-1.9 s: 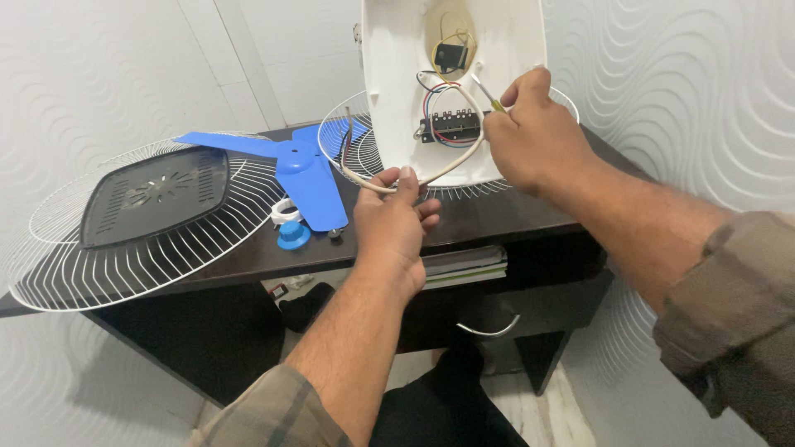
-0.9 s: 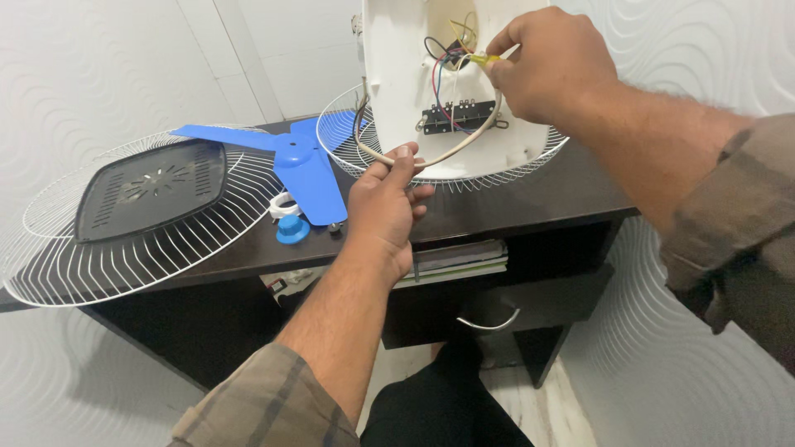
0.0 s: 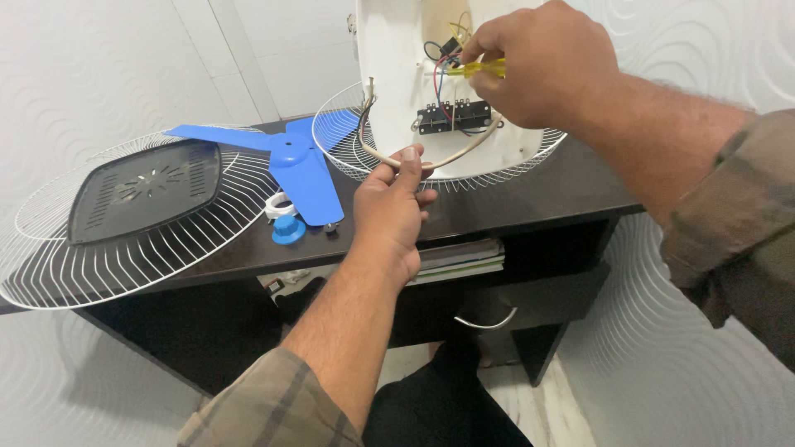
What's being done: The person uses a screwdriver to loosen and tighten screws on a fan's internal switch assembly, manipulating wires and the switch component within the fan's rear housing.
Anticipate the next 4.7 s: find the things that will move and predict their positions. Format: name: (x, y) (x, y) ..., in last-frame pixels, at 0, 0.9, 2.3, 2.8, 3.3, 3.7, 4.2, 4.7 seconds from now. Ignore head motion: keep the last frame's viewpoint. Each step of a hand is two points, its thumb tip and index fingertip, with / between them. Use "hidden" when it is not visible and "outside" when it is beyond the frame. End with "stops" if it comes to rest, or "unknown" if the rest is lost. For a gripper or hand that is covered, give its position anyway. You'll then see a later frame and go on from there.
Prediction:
yellow-handled screwdriver: (472, 70) (481, 58) (438, 85) (425, 119) (427, 71) (437, 82) (439, 102) (514, 88)
left hand: (413, 150)/(427, 152) (410, 142)/(422, 150) (410, 142)/(423, 153) (411, 148)/(422, 155) (412, 146)/(421, 151) (413, 149)/(423, 154) (409, 152)/(403, 148) (426, 159)/(422, 167)
right hand: (479, 76)/(471, 55) (495, 69)/(496, 46) (449, 108)/(464, 83) (446, 126)/(446, 116) (448, 73)/(439, 53) (468, 91)/(467, 87) (457, 100)/(452, 96) (476, 112)/(530, 89)

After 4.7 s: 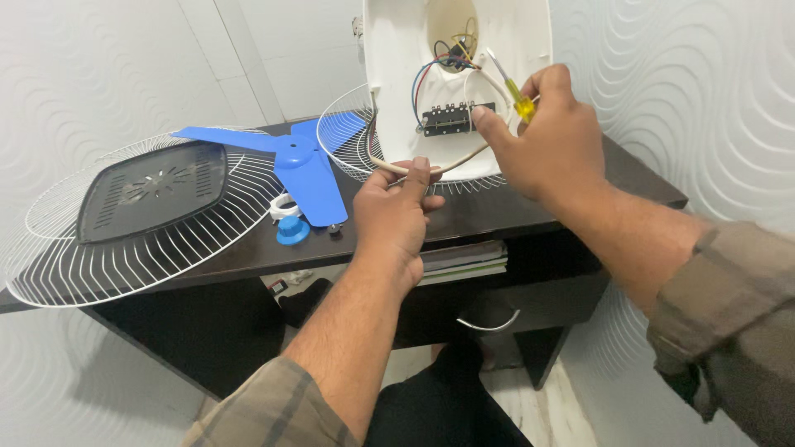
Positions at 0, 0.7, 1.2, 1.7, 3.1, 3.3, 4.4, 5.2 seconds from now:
yellow-handled screwdriver: (514, 91) (484, 132) (514, 59) (523, 96) (549, 82) (498, 63) (442, 96) (446, 89)
white cable with colored wires: (470, 155) (464, 169) (486, 135) (499, 148) (518, 172) (512, 174) (519, 167) (531, 160)
left hand: (427, 159)/(423, 167) (420, 177)/(388, 177) (429, 163)/(411, 167) (449, 155)/(425, 118) (468, 123)/(426, 74) (472, 96)/(434, 64) (441, 47)/(438, 42) (389, 53)/(433, 83)
right hand: (476, 114)/(530, 92) (460, 148)/(461, 152) (490, 74)/(483, 90) (500, 102)/(493, 133) (521, 100)/(546, 93) (493, 86)/(512, 85) (462, 116)/(483, 105) (465, 105)/(488, 106)

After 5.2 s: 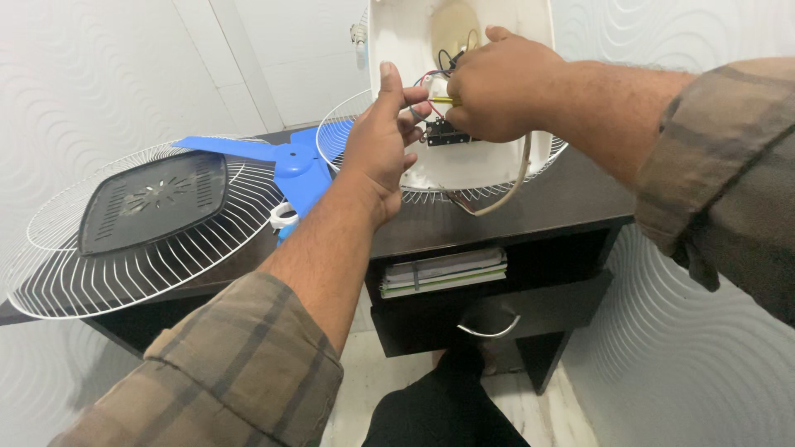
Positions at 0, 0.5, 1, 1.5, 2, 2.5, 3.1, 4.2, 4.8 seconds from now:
yellow-handled screwdriver: (441, 99) (466, 80) (484, 37) (490, 89) (486, 119) (479, 138) (511, 75) (517, 71) (487, 93)
white cable with colored wires: (524, 164) (525, 170) (529, 166) (515, 194) (510, 205) (519, 220) (517, 206) (473, 214) (477, 206)
left hand: (386, 67)/(429, 94) (400, 82)/(416, 87) (411, 104)/(414, 90) (412, 113)/(405, 118) (425, 114)/(426, 136) (443, 119)/(447, 141) (442, 123)/(463, 143) (456, 119)/(472, 150) (433, 121)/(445, 135)
right hand: (459, 114)/(482, 114) (458, 100)/(482, 97) (459, 73)/(489, 79) (455, 100)/(484, 113) (454, 134)/(474, 139) (445, 166)/(479, 152) (449, 102)/(495, 107) (446, 95)/(496, 100) (455, 122)/(473, 121)

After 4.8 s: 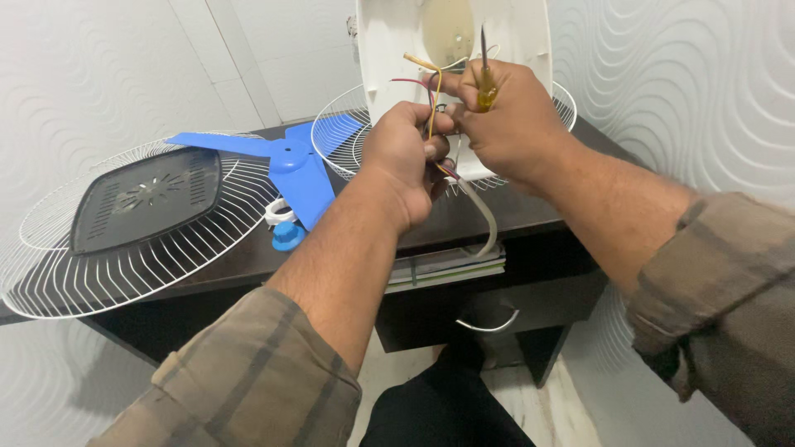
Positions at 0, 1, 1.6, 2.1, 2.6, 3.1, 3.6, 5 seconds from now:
yellow-handled screwdriver: (486, 81) (499, 80) (525, 63) (520, 53) (496, 96) (516, 78) (530, 72) (502, 88)
white cable with colored wires: (475, 199) (465, 206) (452, 207) (452, 222) (465, 204) (471, 210) (477, 201) (466, 186)
left hand: (429, 110)/(442, 125) (432, 105)/(442, 140) (422, 112)/(417, 120) (455, 113)/(443, 137) (407, 109)/(443, 126) (436, 114)/(459, 131) (429, 122)/(459, 131) (424, 106)/(430, 129)
right hand: (452, 111)/(471, 110) (454, 108)/(480, 116) (464, 91)/(501, 93) (460, 61)/(503, 76) (451, 134)/(479, 132) (452, 83)/(501, 95) (462, 81)/(508, 91) (447, 120)/(492, 127)

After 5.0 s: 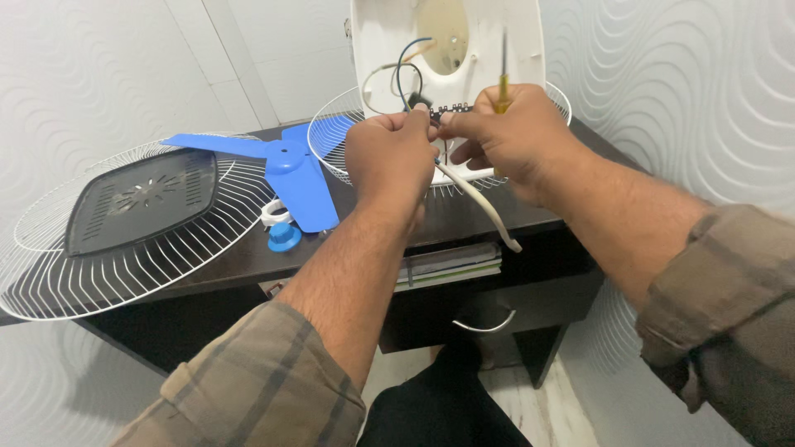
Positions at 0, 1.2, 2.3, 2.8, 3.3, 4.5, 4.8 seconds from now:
yellow-handled screwdriver: (503, 89) (510, 77) (525, 118) (513, 137) (522, 127) (513, 113) (514, 107)
white cable with colored wires: (467, 187) (440, 229) (442, 266) (426, 274) (418, 279) (408, 291) (411, 282)
left hand: (424, 107)/(431, 131) (447, 124)/(459, 143) (462, 151)/(456, 163) (445, 136)/(454, 152) (452, 131)/(460, 154) (445, 114)/(463, 142) (449, 114)/(468, 138)
right hand: (448, 121)/(493, 129) (461, 101)/(495, 110) (466, 133)/(491, 139) (470, 129)/(474, 133) (469, 108)/(470, 116) (465, 103)/(465, 110) (471, 95)/(476, 99)

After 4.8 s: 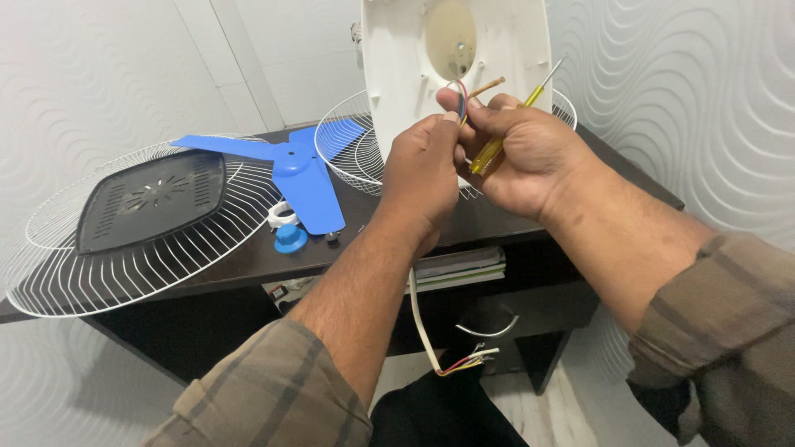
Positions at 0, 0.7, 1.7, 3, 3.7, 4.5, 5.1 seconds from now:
yellow-handled screwdriver: (519, 113) (526, 66) (517, 63) (505, 102) (512, 113) (509, 74) (532, 81)
white cable with colored wires: (412, 288) (429, 275) (472, 233) (496, 225) (503, 226) (467, 225) (479, 222)
left hand: (453, 120)/(472, 144) (468, 129)/(461, 144) (445, 129)/(459, 145) (442, 122)/(457, 128) (437, 118)/(453, 126) (462, 121)/(454, 143) (463, 121)/(463, 147)
right hand: (476, 101)/(481, 105) (464, 105)/(507, 100) (467, 86)/(497, 100) (465, 106)/(454, 99) (465, 104)/(461, 111) (458, 97)/(468, 97) (473, 83)/(467, 92)

